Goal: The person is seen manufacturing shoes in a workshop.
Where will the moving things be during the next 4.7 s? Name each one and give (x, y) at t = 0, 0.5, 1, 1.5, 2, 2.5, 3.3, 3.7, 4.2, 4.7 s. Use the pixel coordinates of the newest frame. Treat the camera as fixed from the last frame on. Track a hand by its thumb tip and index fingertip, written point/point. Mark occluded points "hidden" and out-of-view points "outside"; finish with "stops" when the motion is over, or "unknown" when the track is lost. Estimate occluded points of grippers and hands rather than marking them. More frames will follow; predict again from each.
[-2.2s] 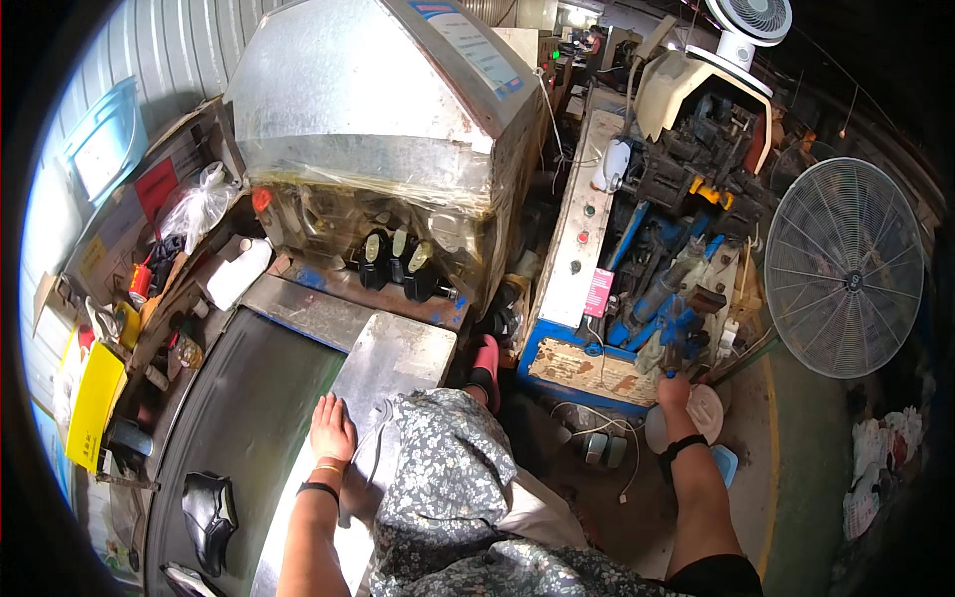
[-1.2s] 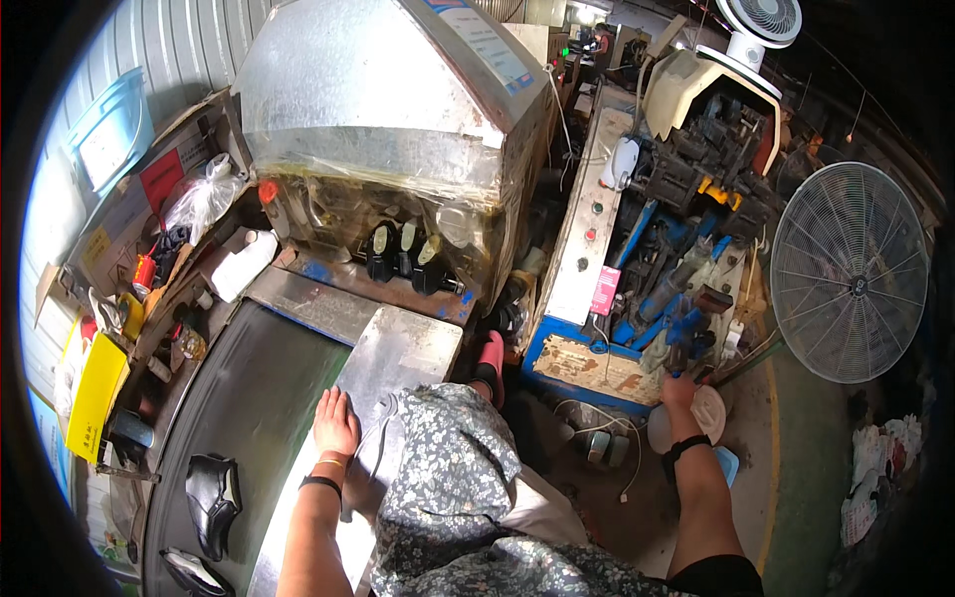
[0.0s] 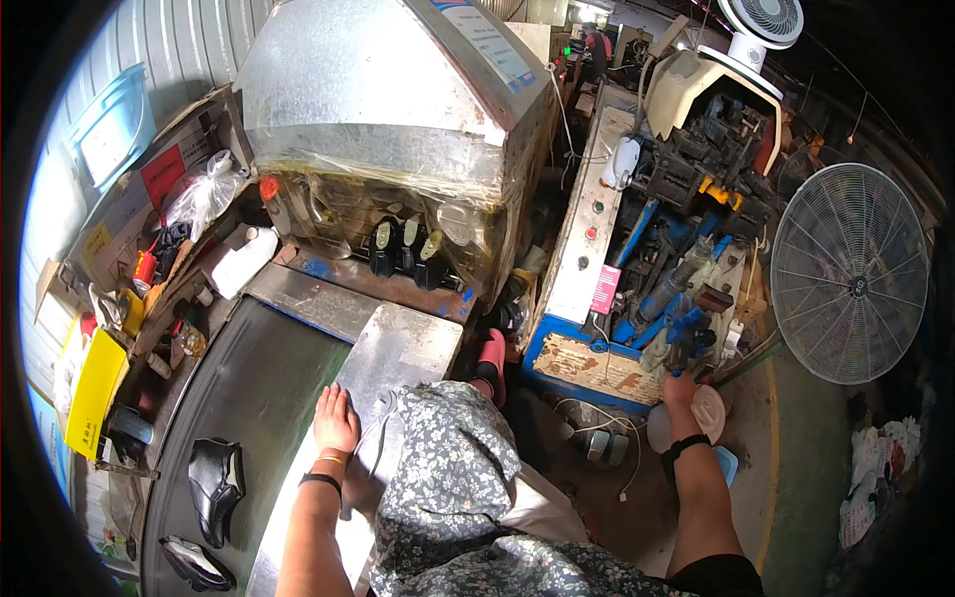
black leather shoe on a last: (215, 487) (215, 487) (215, 487) (215, 487) (188, 470) (175, 498) (465, 531) (480, 500) (458, 508) (468, 506)
left hand: (349, 411)/(343, 392) (349, 412)/(343, 391) (350, 412)/(344, 392) (351, 422)/(346, 403) (239, 496)/(204, 494) (240, 498)/(245, 495) (499, 485)/(460, 410) (490, 446)/(478, 398) (458, 458)/(435, 421) (458, 457)/(450, 420)
right hand: (667, 374)/(680, 374) (667, 373)/(682, 372) (668, 373)/(682, 371) (670, 364)/(688, 356) (678, 358)/(692, 354) (571, 413)/(571, 398) (476, 463)/(470, 428) (510, 491)/(507, 478) (480, 484)/(478, 472) (488, 500)/(490, 466)

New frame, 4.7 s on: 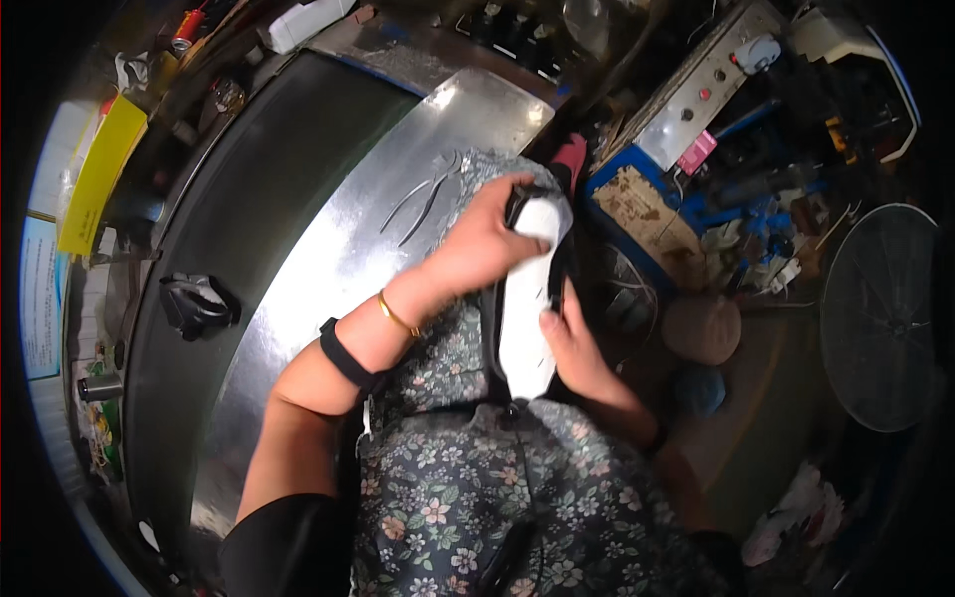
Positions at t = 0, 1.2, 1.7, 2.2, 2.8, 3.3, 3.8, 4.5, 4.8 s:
black leather shoe on a last: (528, 296) (491, 291) (466, 223) (471, 264) (584, 296) (552, 327) (529, 305) (458, 32) (458, 32)
black leather shoe on a last: (197, 304) (197, 304) (197, 304) (197, 304) (197, 304) (197, 304) (197, 304) (214, 242) (221, 221)
left hand: (537, 228)/(535, 187) (511, 231)/(510, 197) (506, 254)/(493, 186) (503, 281)/(476, 182) (594, 438)/(642, 403) outside/(548, 587) (442, 549)/(580, 526) (245, 235)/(216, 273) (253, 226)/(235, 246)
right hand: (544, 298)/(551, 262) (564, 216)/(530, 189) (508, 187)/(477, 167) (498, 233)/(492, 189) (657, 295)/(613, 262) (643, 322)/(615, 310) (643, 284)/(612, 269) (503, 132)/(499, 117) (583, 206)/(578, 197)

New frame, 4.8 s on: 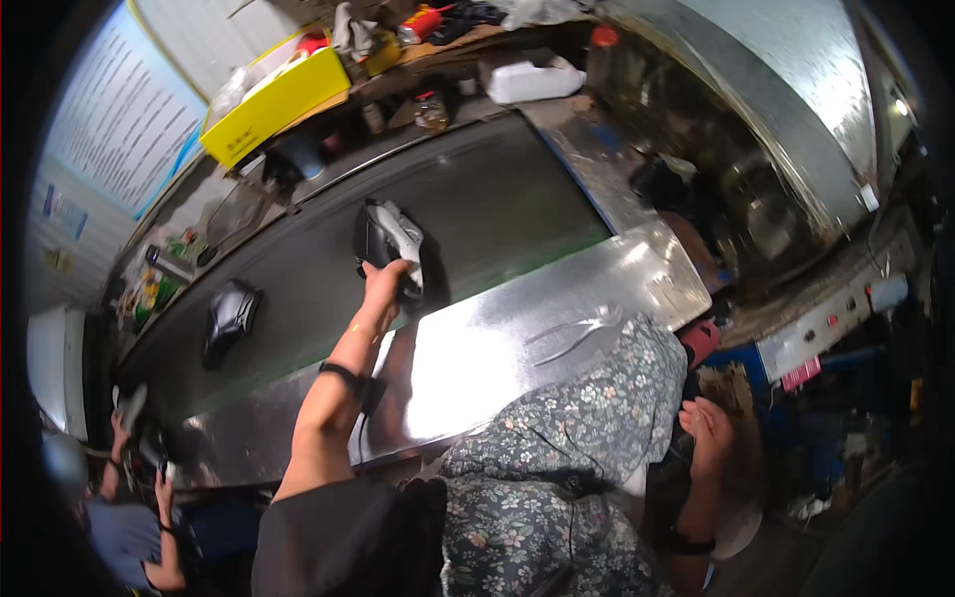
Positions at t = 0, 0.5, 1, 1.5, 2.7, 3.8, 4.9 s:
black leather shoe on a last: (388, 249) (645, 472) (651, 493) (638, 480) (609, 466) (623, 474) (546, 142)
left hand: (409, 263)/(379, 262) (615, 432)/(633, 370) (666, 457)/(689, 413) (649, 440)/(664, 393) (583, 461)/(577, 405) (655, 438)/(671, 396) (532, 102)/(536, 86)
right hand: (695, 405)/(695, 394) (669, 444)/(691, 403) (631, 471)/(666, 431) (668, 451)/(638, 444) (603, 477)/(640, 446) (674, 425)/(667, 394) (605, 400)/(601, 395)

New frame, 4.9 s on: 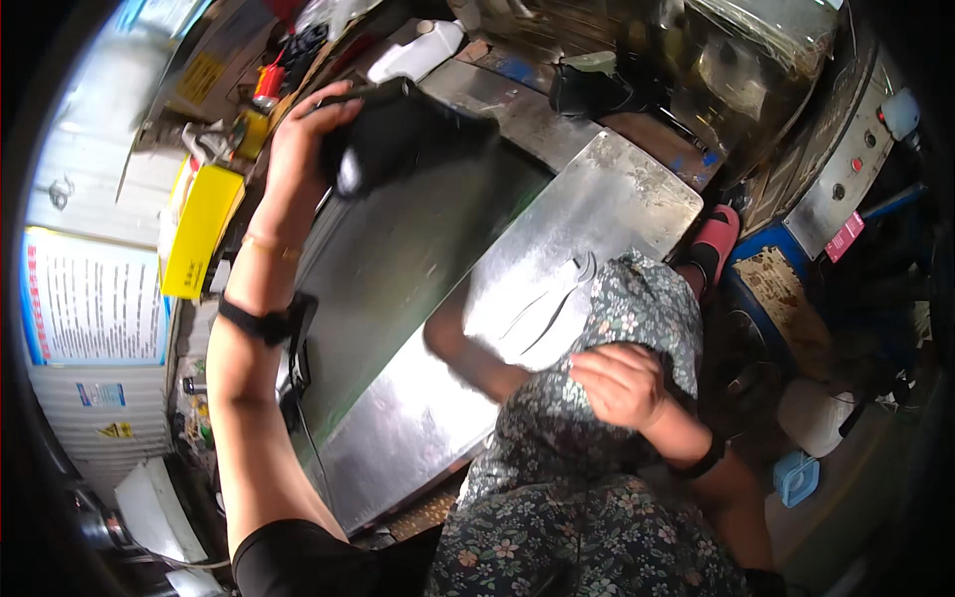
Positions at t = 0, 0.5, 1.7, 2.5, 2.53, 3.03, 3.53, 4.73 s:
black leather shoe on a last: (589, 87) (589, 87) (559, 56) (570, 53) stops
black leather shoe on a last: (400, 134) (519, 41) (530, 47) stops
black leather shoe on a last: (298, 351) (298, 351) (298, 351) (298, 351) (298, 351) (298, 351) (298, 351) (317, 331)
left hand: (353, 112)/(357, 90) (531, 42)/(511, 26) (583, 59)/(553, 41) (353, 388)/(348, 385) (355, 398)/(352, 397) (383, 392)/(364, 383) (379, 384)/(360, 378) (333, 363)/(329, 361)
right hand: (589, 376)/(581, 372) (583, 403)/(569, 388) (577, 413)/(564, 385) (598, 362)/(587, 360) (597, 361)/(587, 360) (584, 366)/(579, 355) (583, 370)/(582, 358) (577, 354)/(580, 349)

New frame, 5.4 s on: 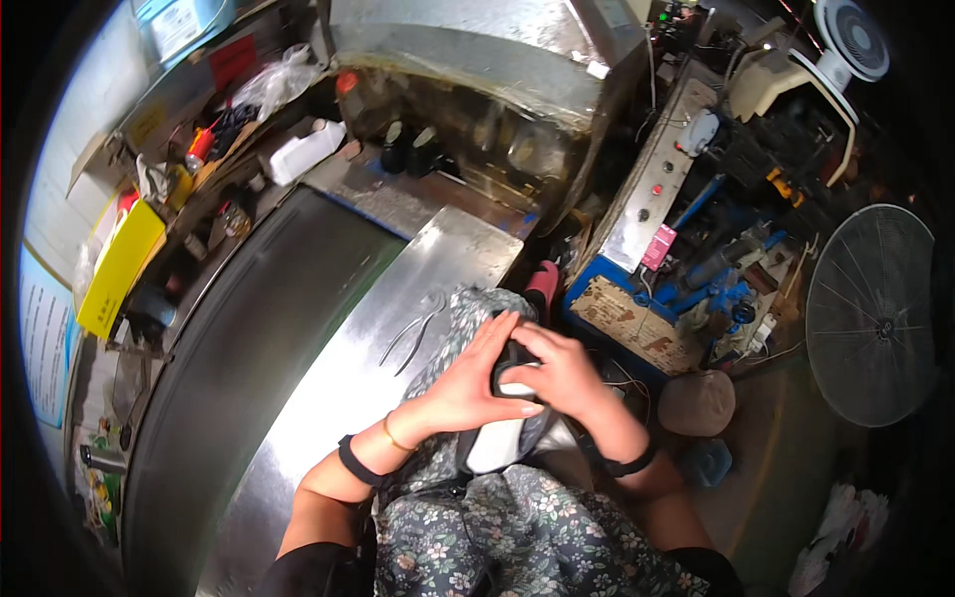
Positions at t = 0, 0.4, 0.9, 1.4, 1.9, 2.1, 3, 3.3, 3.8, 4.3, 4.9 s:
black leather shoe on a last: (501, 410) (523, 396) (528, 394) (517, 403) (526, 402) (496, 395) (475, 393) (482, 398) (502, 372) (478, 399) (545, 430)
left hand: (529, 408)/(510, 311) (528, 384)/(509, 316) (525, 374)/(520, 313) (520, 367)/(508, 327) (501, 345)/(503, 313) (448, 330)/(456, 315) (422, 426)/(415, 392) (401, 352)/(434, 331) (459, 366)/(468, 333) (482, 400)/(469, 322) (530, 426)/(545, 396)
right hand: (510, 377)/(513, 335) (525, 363)/(522, 329) (535, 397)/(544, 345) (538, 371)/(517, 369) (520, 400)/(537, 363) (487, 397)/(513, 361) (468, 421)/(502, 370) (470, 436)/(501, 381) (465, 367)/(450, 351) (479, 371)/(467, 328) (624, 406)/(585, 392)

